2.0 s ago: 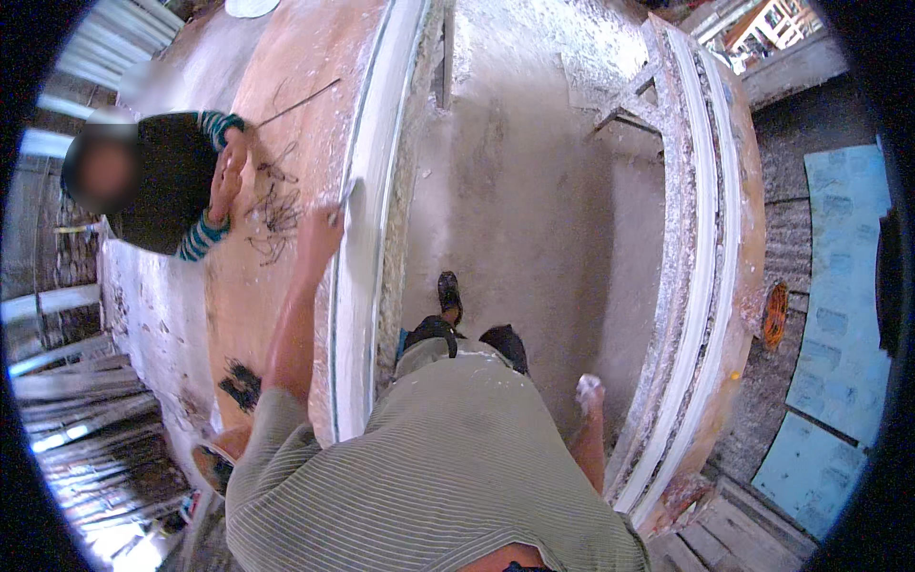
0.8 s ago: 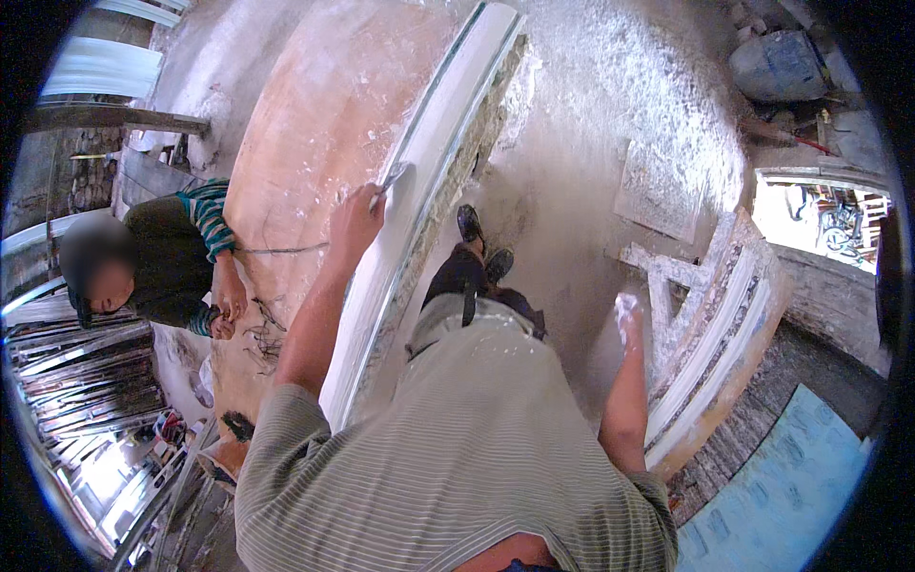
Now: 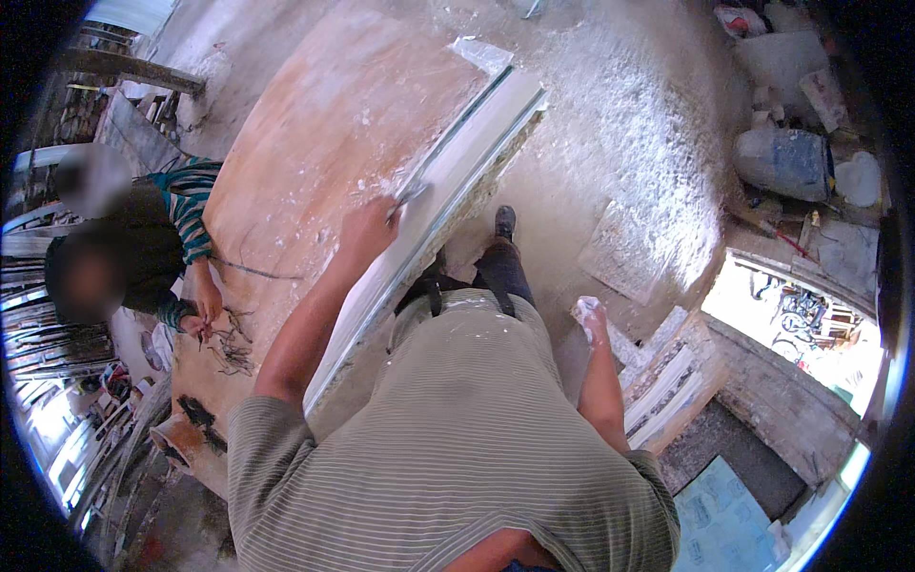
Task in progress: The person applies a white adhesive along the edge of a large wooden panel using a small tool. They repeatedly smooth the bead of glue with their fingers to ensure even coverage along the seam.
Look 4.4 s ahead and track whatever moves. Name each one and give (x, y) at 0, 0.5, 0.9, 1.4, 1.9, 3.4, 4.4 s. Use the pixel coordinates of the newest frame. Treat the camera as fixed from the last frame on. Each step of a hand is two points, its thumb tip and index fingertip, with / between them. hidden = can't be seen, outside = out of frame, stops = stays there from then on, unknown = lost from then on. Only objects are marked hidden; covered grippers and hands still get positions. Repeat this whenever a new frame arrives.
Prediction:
small metal putty knife: (405, 197) (517, 75) (514, 75) (472, 109) (393, 201) (277, 395) (255, 428)
left hand: (398, 214)/(396, 208) (512, 89)/(503, 85) (508, 118)/(492, 102) (541, 365)/(542, 366) (536, 349)/(535, 351) (356, 433)/(355, 432) (406, 469)/(410, 460)
right hand: (578, 305)/(578, 303) (604, 222)/(604, 221) (521, 92)/(515, 91) (491, 106)/(475, 102) (415, 194)/(411, 181) (291, 392)/(288, 382) (267, 431)/(266, 423)

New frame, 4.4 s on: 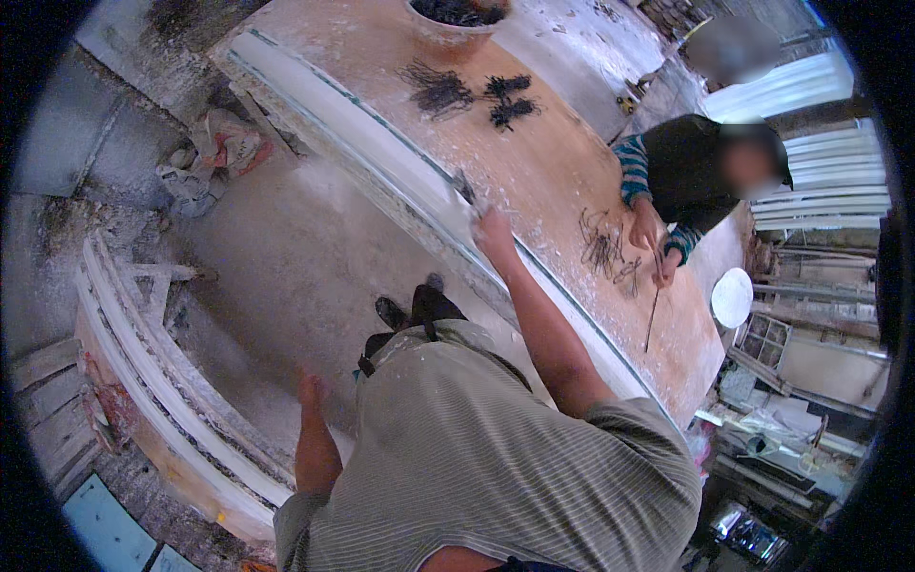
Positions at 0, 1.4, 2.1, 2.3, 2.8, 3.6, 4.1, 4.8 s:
small metal putty knife: (467, 193) (301, 73) (311, 78) (325, 84) (338, 96) (294, 66) (282, 58) (307, 77)
left hand: (309, 367)/(315, 367) (277, 100)/(265, 87) (271, 100)/(263, 78) stops
right hand: (465, 217)/(475, 218) (308, 90)/(310, 90) (322, 87)/(317, 81) (330, 92)/(328, 86) (333, 109)/(338, 98) (296, 83)/(305, 84) (286, 80)/(290, 75) (316, 91)/(315, 86)

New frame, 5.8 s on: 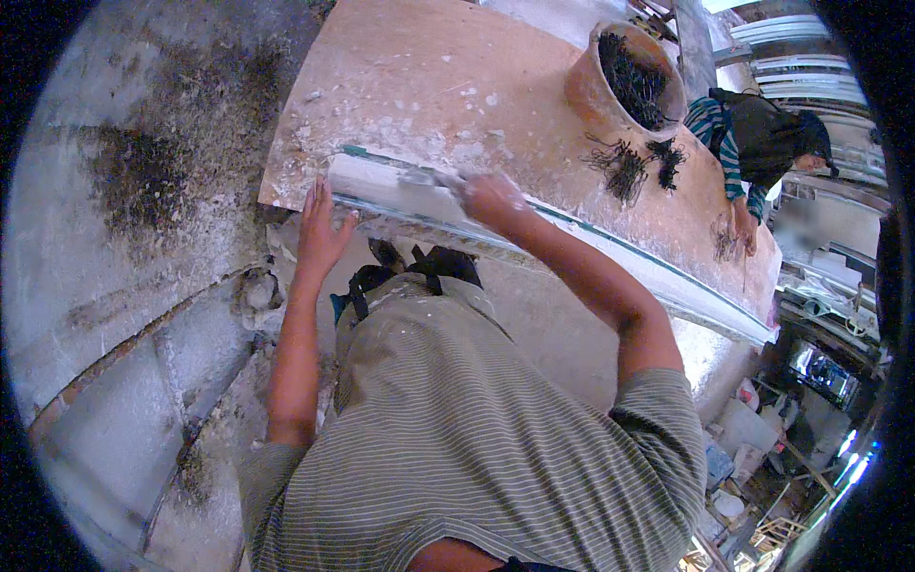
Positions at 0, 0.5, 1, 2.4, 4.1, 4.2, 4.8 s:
small metal putty knife: (442, 180) (456, 179) (374, 161) (451, 229) (506, 204) (504, 204) (506, 233)
left hand: (352, 216)/(326, 180) (337, 242)/(306, 219) (352, 255)/(325, 237) (382, 136)/(372, 134) (327, 154)/(323, 160) (329, 146)/(327, 153) (364, 146)/(356, 150)
right hand: (468, 196)/(448, 180) (485, 192)/(466, 178) (397, 173)/(393, 169) (435, 237)/(450, 217) (493, 213)/(501, 195) (492, 211)/(499, 193) (494, 236)/(505, 217)

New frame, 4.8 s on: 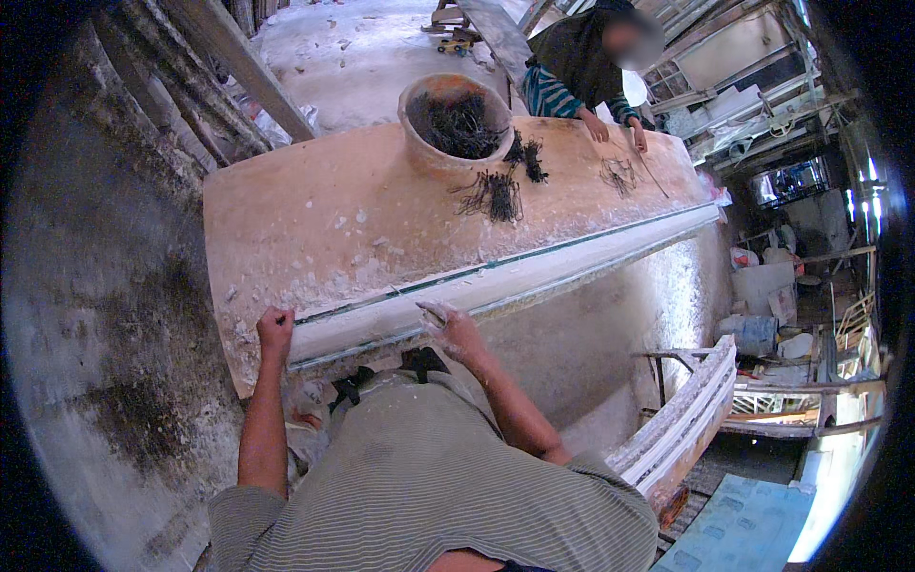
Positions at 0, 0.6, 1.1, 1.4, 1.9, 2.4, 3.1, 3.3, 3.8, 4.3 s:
small metal putty knife: (432, 313) (381, 297) (304, 322) (295, 322) (295, 322) (302, 306) (292, 306) (291, 319) (291, 321) (278, 330)
left hand: (290, 311)/(286, 318) (278, 315)/(271, 310) (353, 357)/(321, 332) (353, 353)/(321, 330) (350, 357)/(324, 329) stops
right hand: (424, 322)/(423, 302) (397, 316)/(392, 300) (318, 329)/(314, 319) (307, 323)/(305, 314) (312, 314)/(310, 308) (315, 312)/(312, 304) (305, 312)/(304, 306) (306, 318)/(305, 313) (311, 320)/(311, 316) (295, 328)/(296, 322)

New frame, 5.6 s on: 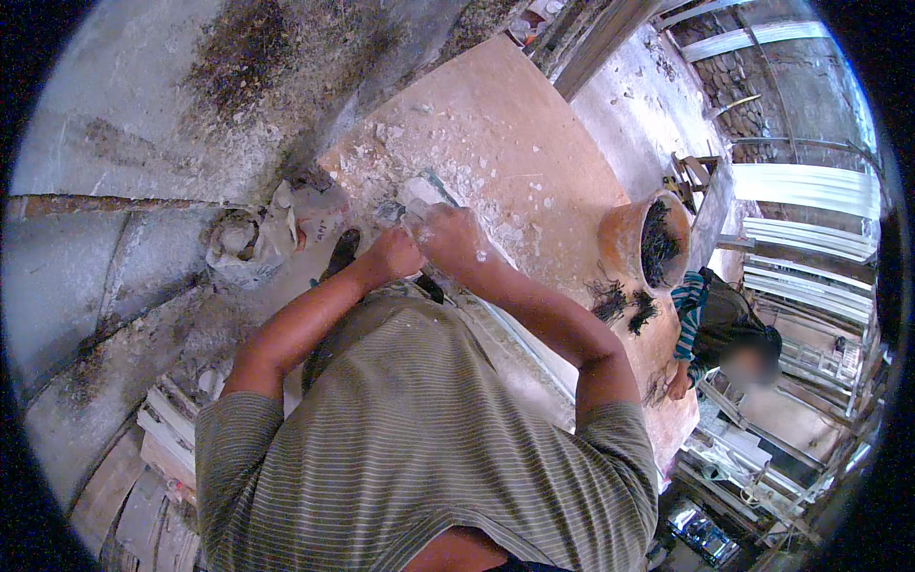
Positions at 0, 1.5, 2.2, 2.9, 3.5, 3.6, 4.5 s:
small metal putty knife: (405, 214) (436, 167) (511, 223) (461, 273) (459, 273) (447, 262) (473, 210)
left hand: (423, 258)/(419, 250) (426, 255)/(443, 222) (407, 183)/(398, 184) (387, 197)/(384, 190) (389, 187)/(381, 188) (393, 186)/(383, 187) (382, 199)/(377, 193)
right hand: (422, 238)/(424, 233) (445, 179)/(450, 175) (499, 222)/(503, 219) (464, 285)/(465, 287) (472, 294)/(468, 279) (462, 283)/(459, 270) (471, 220)/(459, 221)

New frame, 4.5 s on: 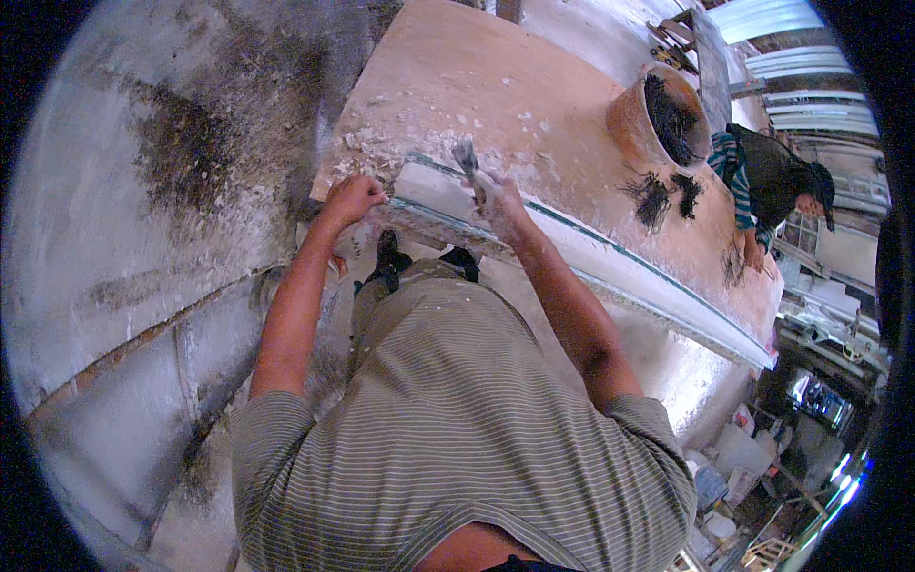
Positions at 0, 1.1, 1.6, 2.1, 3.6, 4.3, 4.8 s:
small metal putty knife: (470, 167) (409, 169) (406, 202) (479, 230) (412, 203) (608, 278) (594, 258)
left hand: (384, 201)/(377, 198) (393, 189)/(398, 172) (382, 208)/(391, 197) (474, 230)/(478, 217) (389, 198)/(403, 193) (599, 280)/(603, 271) (588, 266)/(580, 255)
right hand: (473, 178)/(463, 184) (390, 220)/(415, 182) (500, 273)/(508, 265) (530, 272)/(517, 257) (523, 338)/(521, 330) (542, 345)/(539, 337) (591, 325)/(590, 311)

